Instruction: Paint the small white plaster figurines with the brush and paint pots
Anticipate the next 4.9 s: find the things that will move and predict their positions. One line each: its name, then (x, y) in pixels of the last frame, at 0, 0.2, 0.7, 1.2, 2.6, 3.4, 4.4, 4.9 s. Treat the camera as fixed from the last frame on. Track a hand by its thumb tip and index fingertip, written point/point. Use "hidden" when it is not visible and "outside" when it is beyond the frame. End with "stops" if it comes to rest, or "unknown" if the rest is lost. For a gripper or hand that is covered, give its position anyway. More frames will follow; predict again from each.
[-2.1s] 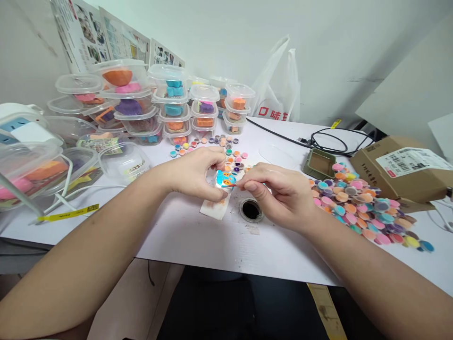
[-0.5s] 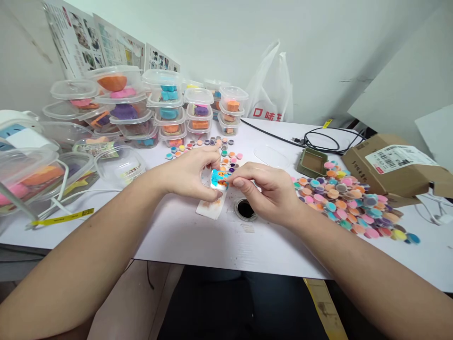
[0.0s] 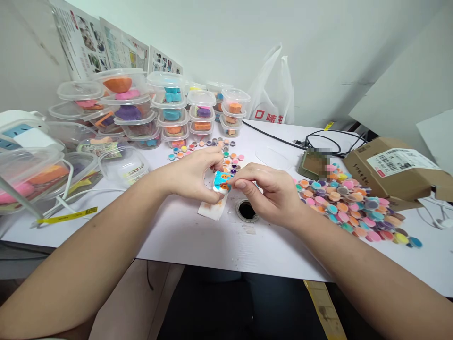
small blue and orange painted plaster figurine: (222, 181) (222, 183) (222, 184) (221, 184) (231, 167) (236, 166) (238, 171) (231, 161)
thin red paintbrush: (234, 180) (234, 181) (231, 183) (228, 189) (276, 147) (259, 154) (263, 158) (293, 139)
left hand: (216, 194)/(215, 176) (216, 195)/(216, 177) (217, 197)/(215, 178) (216, 198)/(215, 178) (236, 187)/(225, 167) (240, 187)/(232, 160) (242, 185)/(250, 160) (238, 178)/(231, 153)
right hand: (237, 185)/(229, 189) (234, 184)/(228, 189) (232, 185)/(226, 190) (229, 188)/(225, 194) (280, 147)/(267, 142) (248, 164)/(246, 153) (247, 164)/(246, 158) (296, 139)/(281, 135)

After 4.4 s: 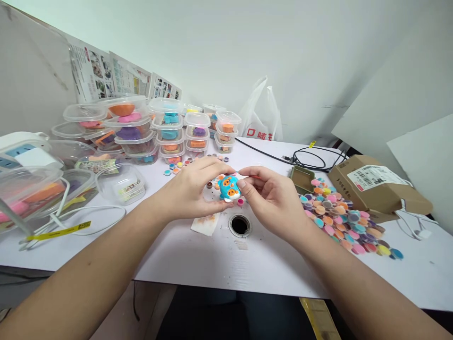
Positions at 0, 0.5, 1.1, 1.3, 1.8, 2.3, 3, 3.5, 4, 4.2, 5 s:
small blue and orange painted plaster figurine: (229, 188) (223, 178) (212, 166) (213, 167) (214, 167) (218, 176) (219, 180) stops
thin red paintbrush: (251, 177) (274, 162) (235, 189) (232, 189) (233, 188) (243, 176) stops
left hand: (233, 202)/(239, 179) (230, 194)/(224, 170) (219, 179)/(213, 159) (220, 181)/(214, 159) (218, 182)/(219, 157) (222, 190)/(222, 168) (224, 193)/(226, 175) stops
right hand: (236, 183)/(236, 176) (276, 162)/(264, 158) (229, 184)/(226, 192) (228, 186)/(225, 196) (228, 188)/(231, 202) (255, 168)/(243, 174) (252, 179)/(239, 176) (252, 176)/(240, 177) (251, 176)/(238, 178) (254, 175)/(241, 177) (255, 172)/(242, 176)

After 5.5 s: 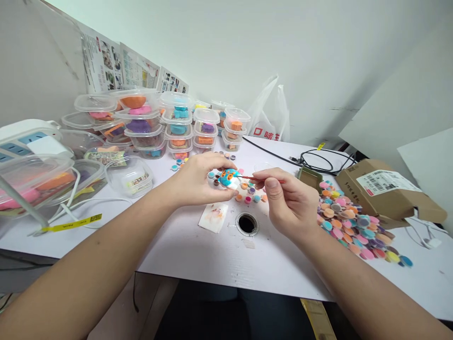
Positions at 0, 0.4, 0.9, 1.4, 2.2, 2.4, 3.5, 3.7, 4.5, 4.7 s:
thin red paintbrush: (253, 178) (248, 183) (247, 186) (246, 185) (249, 186) (247, 185) (248, 188) (253, 178) (247, 184) (245, 184)
left hand: (233, 189)/(237, 175) (234, 188)/(236, 174) (232, 188)/(237, 171) (230, 186)/(236, 170) (231, 186)/(235, 169) (230, 187)/(236, 172) (230, 185)/(235, 168) stops
right hand: (265, 183)/(253, 178) (260, 193)/(247, 187) (257, 195)/(245, 188) (254, 198)/(242, 188) (257, 199)/(245, 193) (256, 198)/(243, 189) (255, 196)/(244, 190) (260, 188)/(250, 182) (253, 191)/(243, 184) (251, 193)/(240, 186)

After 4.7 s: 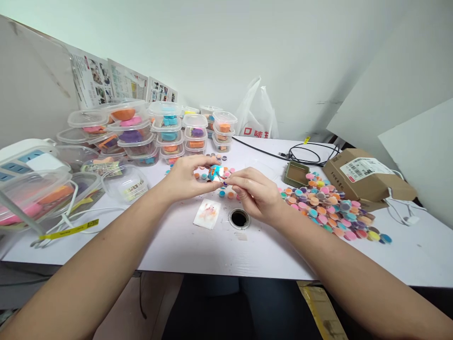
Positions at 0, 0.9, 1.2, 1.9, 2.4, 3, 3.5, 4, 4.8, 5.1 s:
small blue and orange painted plaster figurine: (217, 174) (211, 164) (212, 164) (218, 173) (218, 172) (218, 172) (218, 172) (218, 171) (211, 163) (212, 164)
left hand: (221, 183)/(221, 167) (217, 176)/(216, 157) (218, 176)/(217, 156) (223, 186)/(223, 165) (223, 186)/(223, 164) (221, 185)/(223, 163) (221, 185)/(224, 163) (222, 185)/(223, 162) (218, 175)/(215, 154) (219, 176)/(216, 156)
right hand: (237, 189)/(224, 183) (228, 184)/(230, 194) (228, 184)/(228, 194) (243, 184)/(230, 179) (243, 186)/(231, 180) (240, 186)/(227, 180) (237, 190)/(224, 185) (236, 193)/(224, 190) (235, 179)/(231, 187) (225, 188)/(226, 195)

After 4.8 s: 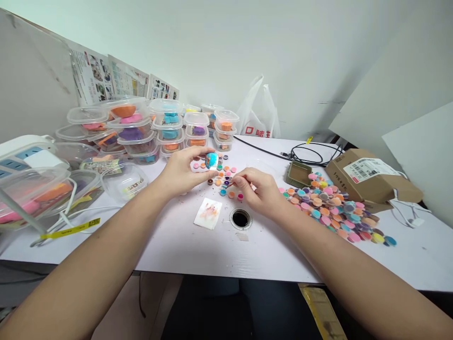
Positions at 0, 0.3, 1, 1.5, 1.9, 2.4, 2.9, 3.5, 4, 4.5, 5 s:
small blue and orange painted plaster figurine: (212, 161) (213, 162) (220, 173) (220, 173) (221, 174) (222, 176) (223, 179) (223, 180) (222, 178) stops
thin red paintbrush: (234, 182) (229, 185) (235, 175) (238, 175) (239, 178) (240, 179) (241, 176) (243, 174) (240, 177) (238, 180) (233, 182)
left hand: (219, 174)/(217, 153) (220, 175)/(217, 155) (225, 185)/(224, 173) (226, 185)/(226, 173) (226, 187)/(228, 172) (222, 190)/(228, 170) (222, 191)/(230, 170) (221, 192)/(230, 169) (222, 192)/(231, 170) stops
right hand: (236, 179)/(233, 186) (226, 187)/(226, 195) (248, 177)/(234, 176) (251, 178)/(239, 180) (250, 180)/(238, 182) (252, 177)/(240, 180) (248, 168)/(237, 177) (250, 165)/(240, 174) (248, 180)/(236, 180) (246, 188)/(235, 183) (238, 194)/(227, 188)

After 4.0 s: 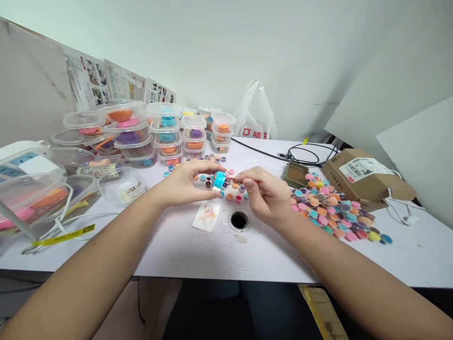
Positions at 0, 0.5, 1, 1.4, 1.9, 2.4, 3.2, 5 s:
thin red paintbrush: (237, 179) (235, 182) (231, 185) (231, 185) (230, 189) (229, 189) (245, 167) (226, 173)
left hand: (220, 194)/(228, 172) (221, 194)/(227, 172) (222, 191)/(227, 174) (222, 190)/(227, 179) (222, 194)/(226, 181) (220, 195)/(225, 179) (218, 195)/(224, 167) (219, 205)/(228, 172)
right hand: (245, 182)/(234, 183) (243, 191)/(232, 185) (236, 196)/(224, 191) (236, 197)/(226, 191) (236, 197)/(226, 196) (235, 193)/(225, 194) (255, 173)/(243, 169) (232, 330)/(223, 303)

